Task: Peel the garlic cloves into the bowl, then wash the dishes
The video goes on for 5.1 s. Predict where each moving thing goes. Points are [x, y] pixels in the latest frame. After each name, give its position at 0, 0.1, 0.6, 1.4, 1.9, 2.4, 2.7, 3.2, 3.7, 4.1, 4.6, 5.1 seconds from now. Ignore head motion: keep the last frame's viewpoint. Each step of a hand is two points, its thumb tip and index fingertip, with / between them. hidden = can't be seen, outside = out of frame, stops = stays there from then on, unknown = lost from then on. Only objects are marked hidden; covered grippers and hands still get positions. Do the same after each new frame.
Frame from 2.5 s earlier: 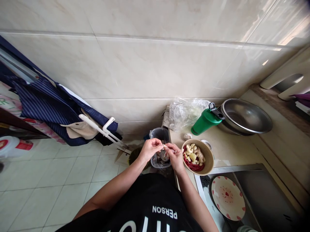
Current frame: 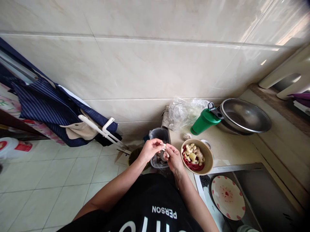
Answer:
partial garlic bulb with stem: [167, 155] [167, 155] [167, 155] [185, 147] [166, 147] [165, 147] [167, 152] [165, 154] [165, 154] [164, 154] [163, 155] [162, 156]
left hand: [164, 146]/[163, 145] [164, 146]/[164, 146] [163, 144]/[162, 145] [162, 147]/[164, 148] [165, 146]/[166, 144] [163, 144]/[162, 141] [158, 139]/[158, 141] [163, 144]/[162, 145] [163, 145]/[159, 143] [163, 145]/[159, 144] [162, 145]/[159, 144] [160, 146]/[158, 143]
right hand: [166, 147]/[165, 148] [166, 148]/[165, 145] [167, 147]/[169, 146] [185, 148]/[185, 143] [165, 146]/[167, 144] [166, 143]/[167, 145] [167, 143]/[167, 143] [163, 147]/[162, 146] [165, 146]/[163, 144] [165, 146]/[161, 143] stops

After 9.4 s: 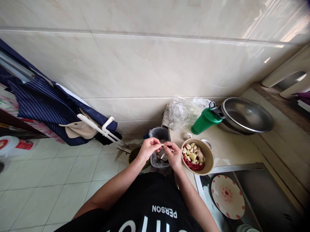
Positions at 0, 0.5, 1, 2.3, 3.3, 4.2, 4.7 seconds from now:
right hand: [165, 146]/[164, 145] [164, 146]/[163, 145] [165, 144]/[163, 145] [166, 145]/[166, 143] [163, 146]/[162, 144] [169, 145]/[170, 140] [167, 146]/[168, 143]

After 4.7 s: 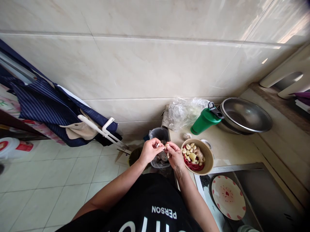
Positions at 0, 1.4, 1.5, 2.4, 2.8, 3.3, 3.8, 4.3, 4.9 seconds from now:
partial garlic bulb with stem: [169, 154] [170, 154] [170, 154] [166, 157] [169, 157] [168, 158] [169, 157] [182, 156] [187, 150]
small garlic clove: [165, 146] [166, 145] [166, 144] [165, 145] [165, 145] [165, 146] [164, 147] [180, 143] hidden
right hand: [167, 146]/[168, 143] [167, 146]/[166, 143] [168, 146]/[166, 144] [165, 147]/[164, 145] [166, 147]/[165, 145] [166, 148]/[165, 146] [166, 149]/[164, 145] [181, 144]/[180, 142] [189, 144]/[187, 141]

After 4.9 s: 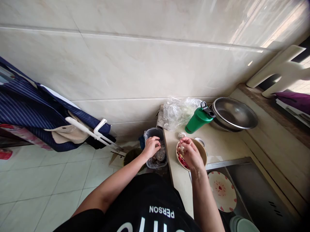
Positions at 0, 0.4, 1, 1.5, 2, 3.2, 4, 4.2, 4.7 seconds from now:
partial garlic bulb with stem: [182, 149] [158, 148] [156, 145] [157, 143] [156, 143] [154, 146] [155, 149] [155, 147] hidden
left hand: [160, 146]/[161, 147] [156, 142]/[157, 145] [157, 141]/[157, 149] [153, 140]/[156, 150] [157, 143]/[157, 150] [151, 139]/[152, 146] [158, 150]/[158, 148] [156, 146]/[157, 145] [156, 143]/[158, 146]
right hand: [183, 143]/[182, 140] [159, 145]/[160, 143] [158, 142]/[156, 146] [160, 140]/[157, 141] [159, 143]/[158, 148] [159, 150]/[158, 149] [159, 143]/[157, 146] [157, 146]/[158, 145] [157, 147]/[157, 143]

